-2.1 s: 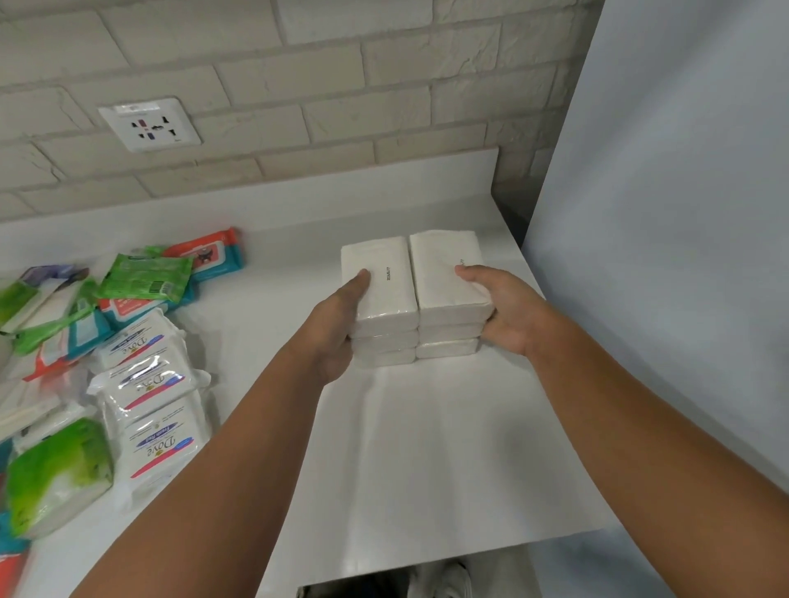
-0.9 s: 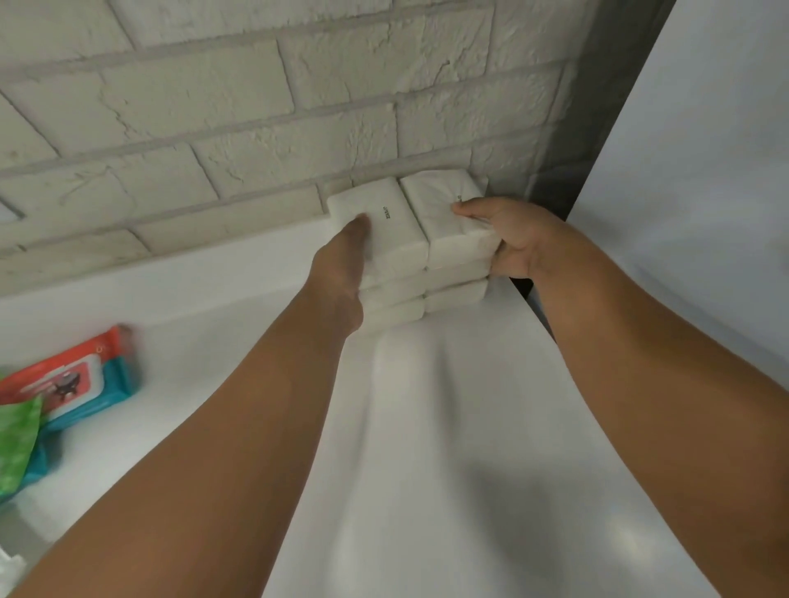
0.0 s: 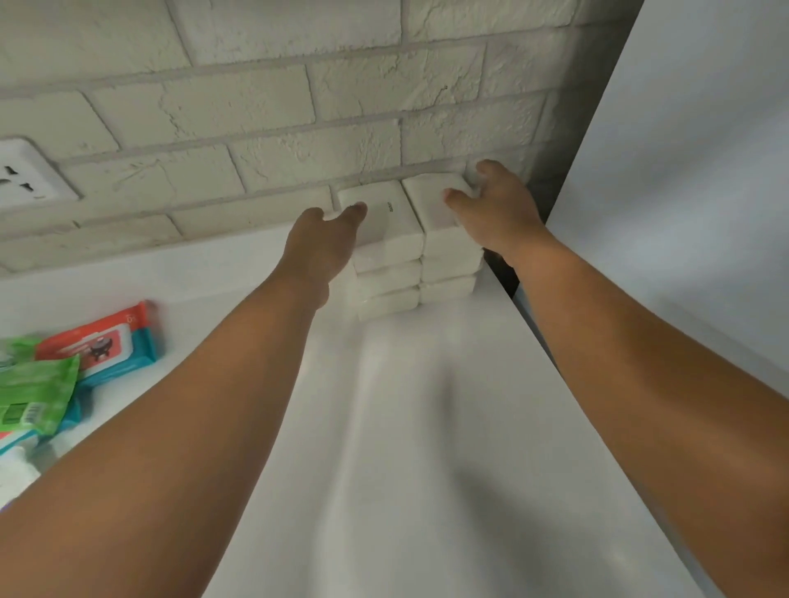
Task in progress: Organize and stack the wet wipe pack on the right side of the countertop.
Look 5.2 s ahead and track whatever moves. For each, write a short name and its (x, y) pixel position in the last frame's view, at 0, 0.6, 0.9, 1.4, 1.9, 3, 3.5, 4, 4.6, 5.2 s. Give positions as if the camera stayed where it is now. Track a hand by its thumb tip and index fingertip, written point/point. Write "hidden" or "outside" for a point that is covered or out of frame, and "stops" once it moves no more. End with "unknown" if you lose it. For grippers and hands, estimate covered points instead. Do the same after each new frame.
left hand: (358, 196)/(323, 209) (184, 422)/(155, 381) outside outside outside outside outside outside outside/(105, 575) (250, 570)/(236, 558)
right hand: (448, 185)/(469, 172) (278, 416)/(282, 356) outside/(104, 526) outside/(12, 557) outside (274, 568)/(300, 493) outside outside outside (293, 588)/outside

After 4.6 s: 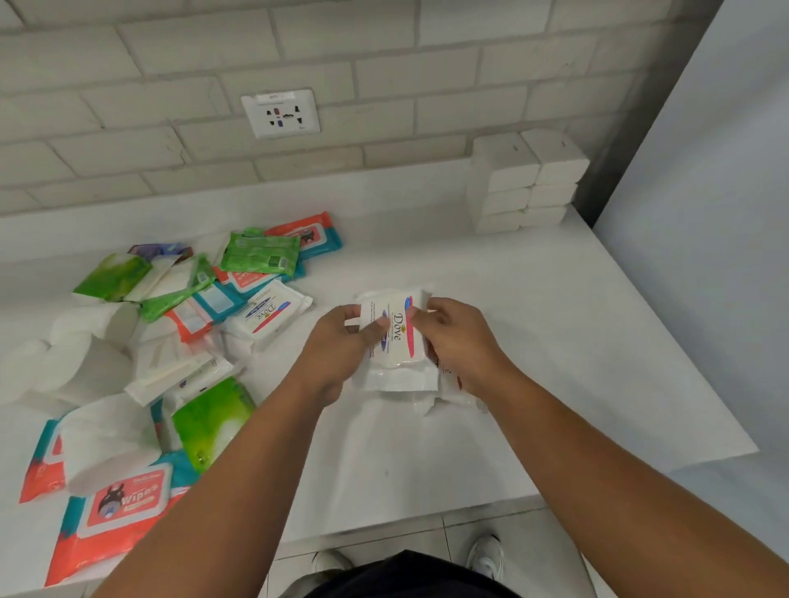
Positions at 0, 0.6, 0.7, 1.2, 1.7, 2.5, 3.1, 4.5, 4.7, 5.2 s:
white Dove wipe pack: (397, 335) (450, 356) (449, 354) (451, 340) (463, 355) stops
white Dove wipe pack: (266, 312) (266, 312) (266, 312) (266, 312) (281, 301) (296, 301) (428, 307) (468, 331) stops
left hand: (387, 319)/(377, 315) (439, 336)/(421, 340) (435, 338)/(427, 365) (424, 307)/(429, 341) (267, 310)/(264, 300) (286, 312)/(272, 290) (407, 299)/(410, 308) (336, 332)/(324, 330) (246, 361)/(236, 348) (173, 374)/(167, 343)
right hand: (414, 306)/(416, 328) (468, 342)/(476, 366) (469, 345)/(459, 353) (474, 325)/(472, 322) (316, 321)/(321, 303) (304, 311)/(302, 300) (448, 295)/(436, 298) (379, 306)/(378, 279) (283, 360)/(288, 338) (193, 366)/(228, 364)

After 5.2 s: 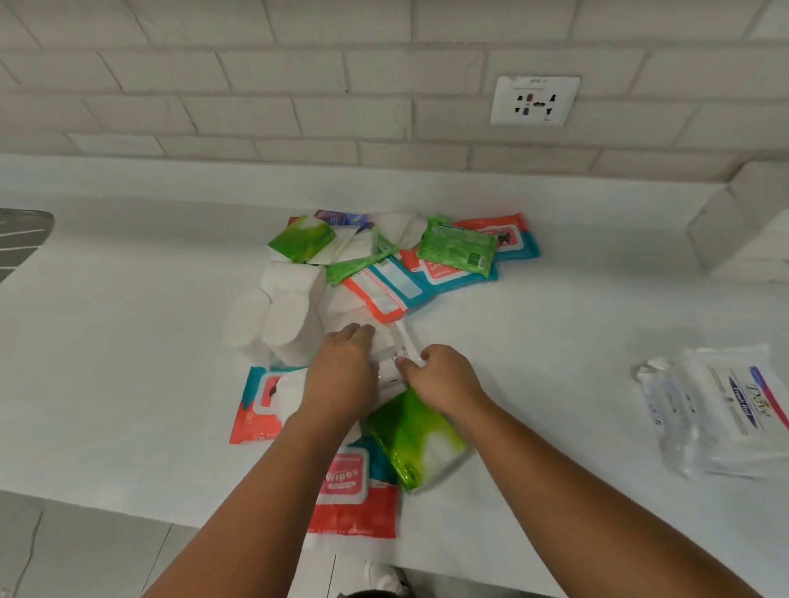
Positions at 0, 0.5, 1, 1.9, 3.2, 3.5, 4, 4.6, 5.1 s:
white Dove wipe pack: (653, 413) (653, 413) (653, 413) (653, 413) (657, 396) (647, 333) (642, 269) (633, 261) (646, 280)
white Dove wipe pack: (677, 417) (677, 417) (677, 417) (677, 417) (666, 381) (657, 316) (650, 255) (641, 247) (653, 265)
white Dove wipe pack: (742, 401) (742, 401) (742, 401) (742, 401) (702, 364) (683, 295) (667, 236) (657, 228) (668, 246)
white Dove wipe pack: (397, 358) (409, 350) (468, 353) (776, 370) (706, 315) (690, 251) (672, 198) (663, 188) (675, 206)
clear flat plastic packet: (373, 344) (369, 336) (367, 344) (364, 359) stops
left hand: (376, 358)/(372, 323) (373, 355)/(366, 336) (462, 368)/(471, 307) (772, 363)/(762, 383) (702, 306)/(705, 312) (682, 242)/(688, 257) (668, 189)/(669, 202) (660, 181)/(675, 189) (678, 197)/(701, 207)
right hand: (399, 356)/(420, 359) (442, 353)/(430, 344) (499, 329)/(477, 314) outside (749, 314)/(709, 315) (727, 246)/(691, 256) (705, 193)/(677, 199) (691, 186)/(669, 193) (707, 203)/(677, 211)

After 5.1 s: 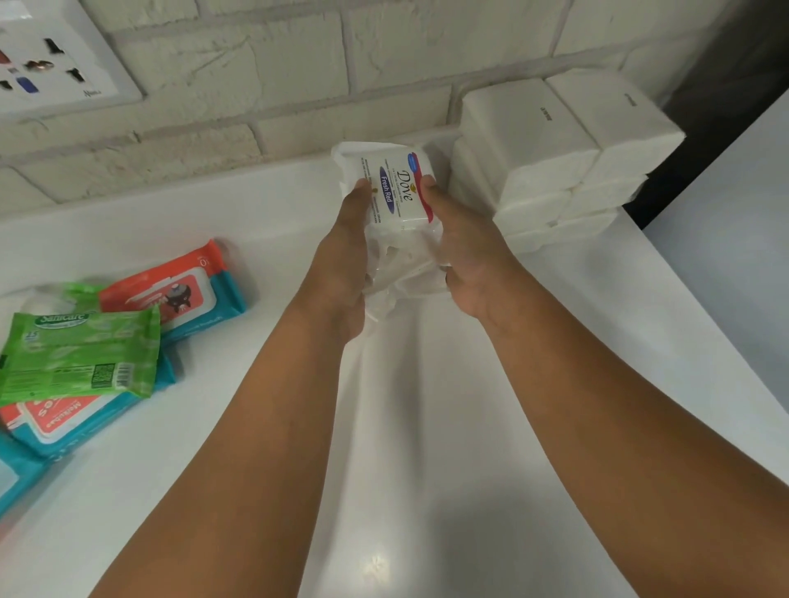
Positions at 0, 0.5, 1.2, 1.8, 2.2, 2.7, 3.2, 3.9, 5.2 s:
white Dove wipe pack: (404, 291) (407, 264) (404, 259) (412, 253) (419, 253) stops
white Dove wipe pack: (403, 271) (408, 245) (403, 240) (412, 237) stops
white Dove wipe pack: (402, 249) (408, 224) (403, 219) (412, 222) (415, 212) stops
white Dove wipe pack: (391, 187) (396, 163) (393, 156) (402, 159) stops
orange and teal wipes pack: (15, 475) (15, 475) (15, 475) (15, 475) (15, 475) (15, 475) (15, 475) (10, 455) (303, 488)
left hand: (369, 186)/(410, 190) (371, 165)/(408, 169) (373, 157)/(403, 167) (399, 171)/(407, 175) (403, 176)/(356, 185) (338, 386)/(295, 339) (63, 572)/(42, 526) outside (196, 516)/(249, 511)
right hand: (420, 178)/(396, 194) (419, 147)/(398, 169) (438, 139)/(405, 160) (451, 216)/(441, 201) (462, 263)/(459, 244) (406, 388)/(398, 340) outside/(104, 535) (28, 513)/(19, 470) (308, 538)/(322, 543)

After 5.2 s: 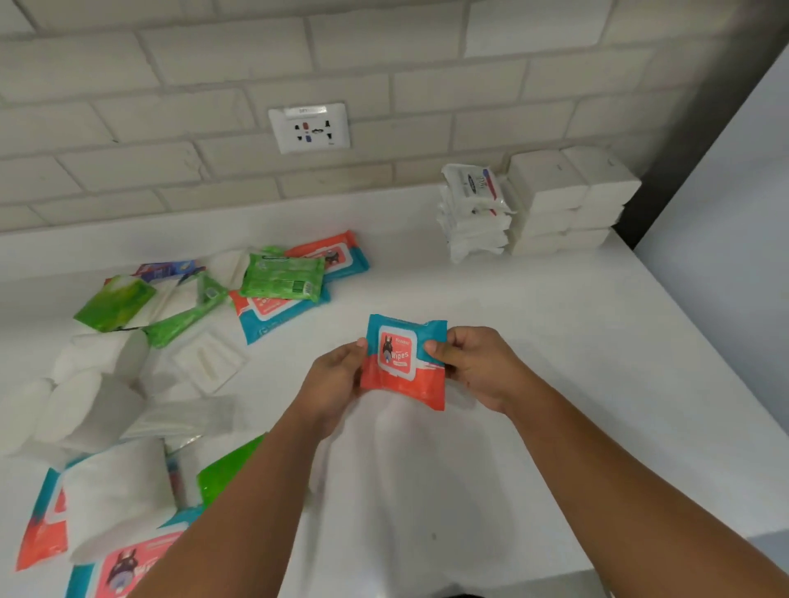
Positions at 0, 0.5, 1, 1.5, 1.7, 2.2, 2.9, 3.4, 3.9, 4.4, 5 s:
orange and teal wipes pack: (404, 360) (422, 372) (415, 385) (411, 403) stops
orange and teal wipes pack: (276, 308) (276, 308) (276, 308) (277, 305) (273, 311) (257, 340) (354, 354) (409, 296) (407, 364) (406, 374) (409, 395)
left hand: (362, 342)/(383, 352) (408, 366)/(379, 366) (369, 352)/(342, 349) (257, 317)/(240, 312) (256, 303)/(246, 310) (246, 334)/(241, 337) (341, 308)/(334, 317) (384, 306)/(381, 308) (386, 347)/(375, 350) (382, 355)/(368, 358) (372, 331)/(341, 331)
right hand: (425, 345)/(429, 356) (456, 338)/(452, 350) (412, 353)/(427, 308) (306, 306)/(312, 295) (294, 303)/(302, 289) (269, 330)/(286, 314) (342, 341)/(343, 324) (424, 286)/(425, 273) (442, 359)/(449, 363) (423, 359)/(443, 331) (371, 304)/(394, 271)

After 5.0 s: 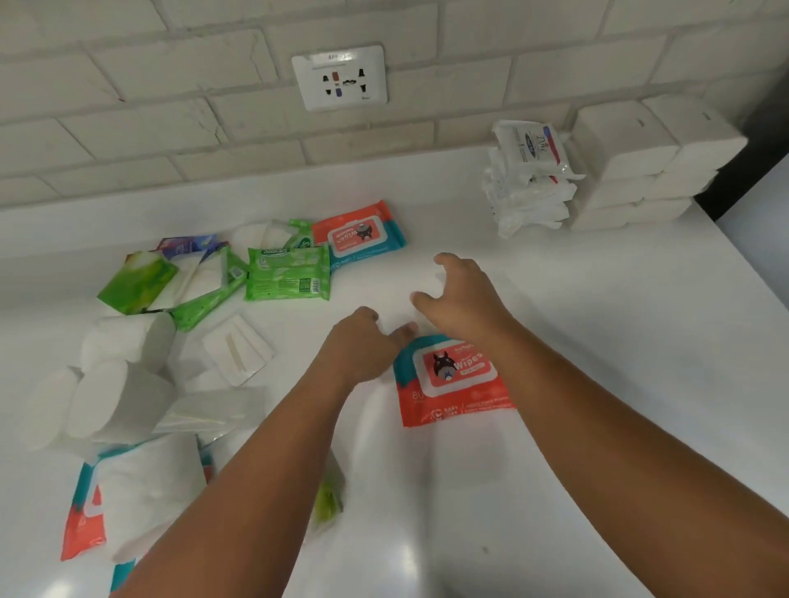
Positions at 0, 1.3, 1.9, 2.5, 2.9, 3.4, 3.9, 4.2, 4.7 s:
orange and teal wipes pack: (357, 235) (359, 232) (419, 284) (454, 345) (448, 361) (450, 358) (451, 360) (461, 357) (461, 357)
orange and teal wipes pack: (182, 586) (182, 586) (182, 586) (182, 586) (182, 586) (182, 586) (182, 586) (182, 586) (166, 596)
left hand: (413, 321)/(376, 318) (372, 223)/(358, 203) (377, 280)/(379, 273) (409, 335)/(421, 348) (406, 351)/(409, 368) (411, 348)/(413, 358) (393, 352)/(370, 348) (301, 444)/(292, 425) outside/(162, 573)
right hand: (411, 291)/(437, 252) (377, 186)/(387, 185) (471, 259)/(455, 256) (492, 309)/(484, 322) (483, 334)/(490, 324) (476, 337)/(483, 325) (467, 342)/(481, 301) (339, 453)/(332, 421) outside/(191, 552)

